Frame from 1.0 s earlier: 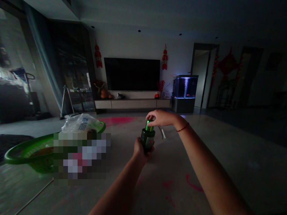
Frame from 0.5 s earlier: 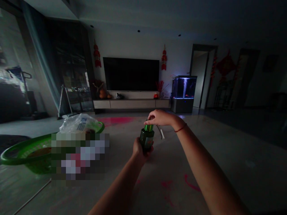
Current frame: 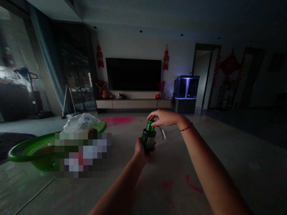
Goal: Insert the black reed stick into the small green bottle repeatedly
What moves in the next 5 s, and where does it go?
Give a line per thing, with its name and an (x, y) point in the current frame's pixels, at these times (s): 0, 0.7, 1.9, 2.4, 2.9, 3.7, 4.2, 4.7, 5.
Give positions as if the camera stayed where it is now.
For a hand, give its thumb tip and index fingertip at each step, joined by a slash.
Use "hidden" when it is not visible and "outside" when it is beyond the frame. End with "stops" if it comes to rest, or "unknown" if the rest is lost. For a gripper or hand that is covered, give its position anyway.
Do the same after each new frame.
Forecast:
left hand: (143, 138)/(152, 139) (144, 138)/(152, 139) (142, 138)/(149, 139) (139, 136)/(144, 135) stops
right hand: (152, 126)/(147, 121) (148, 125)/(149, 120) (155, 126)/(151, 123) (156, 125)/(150, 120) (149, 121)/(150, 120) (148, 122)/(150, 121) (149, 121)/(152, 121) (155, 127)/(151, 120) (151, 122)/(152, 122)

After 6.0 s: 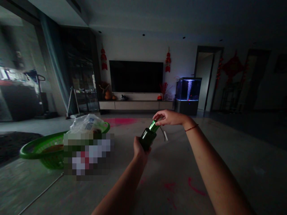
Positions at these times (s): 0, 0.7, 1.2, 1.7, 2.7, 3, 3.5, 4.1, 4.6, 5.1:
shiny green bottle cap: (154, 126) (154, 126) (154, 126) (154, 126) (154, 126) (156, 126) (155, 126) (162, 118) (172, 126) (176, 135)
right hand: (156, 125)/(153, 121) (154, 122)/(153, 123) (156, 126)/(152, 122) (152, 121)/(156, 125) (154, 123)/(154, 123) (152, 120)/(156, 122) (153, 121)/(153, 121) (162, 115)/(161, 115) (171, 123)/(171, 125) (174, 131)/(176, 134)

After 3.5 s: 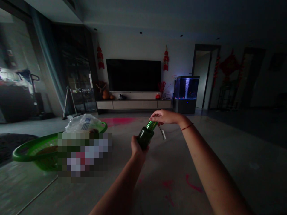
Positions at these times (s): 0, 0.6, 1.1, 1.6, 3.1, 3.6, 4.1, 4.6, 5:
small green glass bottle: (145, 137) (145, 137) (146, 137) (146, 137) (145, 137) (145, 137) (145, 137) (146, 133) (151, 137)
shiny green bottle cap: (152, 125) (158, 117) (169, 125) (173, 134) hidden (173, 133) stops
left hand: (139, 137)/(144, 135) (139, 136)/(143, 135) (139, 137)/(144, 135) (139, 137)/(144, 136) (139, 137)/(144, 135) (138, 137)/(143, 135) (140, 137)/(145, 135) (139, 135)/(142, 133) (135, 131)/(145, 129)
right hand: (150, 120)/(150, 121) (159, 114)/(158, 114) (169, 121)/(169, 123) (172, 130)/(173, 133) unknown

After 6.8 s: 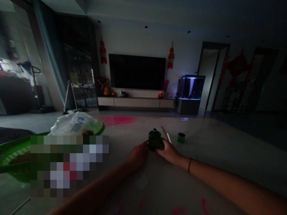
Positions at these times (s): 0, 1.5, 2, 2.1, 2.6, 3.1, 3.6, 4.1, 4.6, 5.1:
small green glass bottle: (155, 140) (149, 133) stops
black reed stick: (165, 133) (165, 133) (165, 133) (165, 133) (162, 129) (159, 109) (158, 110) (155, 110) (149, 113) (145, 115)
left hand: (147, 151)/(152, 139) (145, 153)/(146, 146) stops
right hand: (155, 149)/(155, 138) (153, 133)/(153, 134) (161, 132)/(162, 131) (160, 132)/(160, 131) (161, 131)/(162, 131) (161, 108)/(162, 107) (160, 106)/(160, 104) (156, 105)/(157, 103) (149, 119)/(150, 117) (155, 125)/(155, 124)

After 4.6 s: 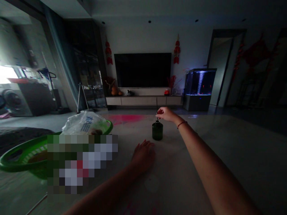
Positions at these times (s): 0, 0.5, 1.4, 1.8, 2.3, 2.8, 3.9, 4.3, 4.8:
short white stick: (179, 137) (179, 137) (175, 137) (161, 117) (160, 115) (158, 121) stops
right hand: (156, 116)/(158, 114) (163, 122)/(163, 122) (169, 128)/(168, 127) (161, 108)/(162, 106) (160, 108)/(161, 107) (159, 119)/(159, 118) (159, 121)/(157, 121) (159, 121)/(157, 121) (161, 120)/(161, 121)

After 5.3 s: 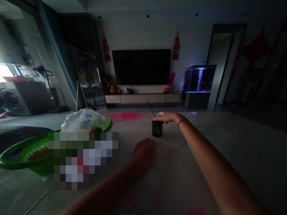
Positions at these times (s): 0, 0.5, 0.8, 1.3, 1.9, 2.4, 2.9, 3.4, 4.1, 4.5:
small green glass bottle: (157, 128) (157, 129) (157, 129) (156, 128) (157, 127) (161, 124) (164, 122) stops
black reed stick: (152, 109) (152, 109) (152, 109) (152, 109) (151, 109) (155, 107) (159, 106) stops
short white stick: (158, 118) (158, 118) (158, 118) (158, 118) (158, 118) (162, 115) (166, 114) stops
right hand: (153, 120)/(158, 121) (155, 129)/(156, 122) (156, 130)/(154, 121) (156, 132)/(155, 123) (155, 137)/(158, 129) (159, 133)/(161, 125) (163, 131)/(165, 124) (160, 128)/(167, 122) (162, 128)/(167, 122) (161, 131)/(165, 123)

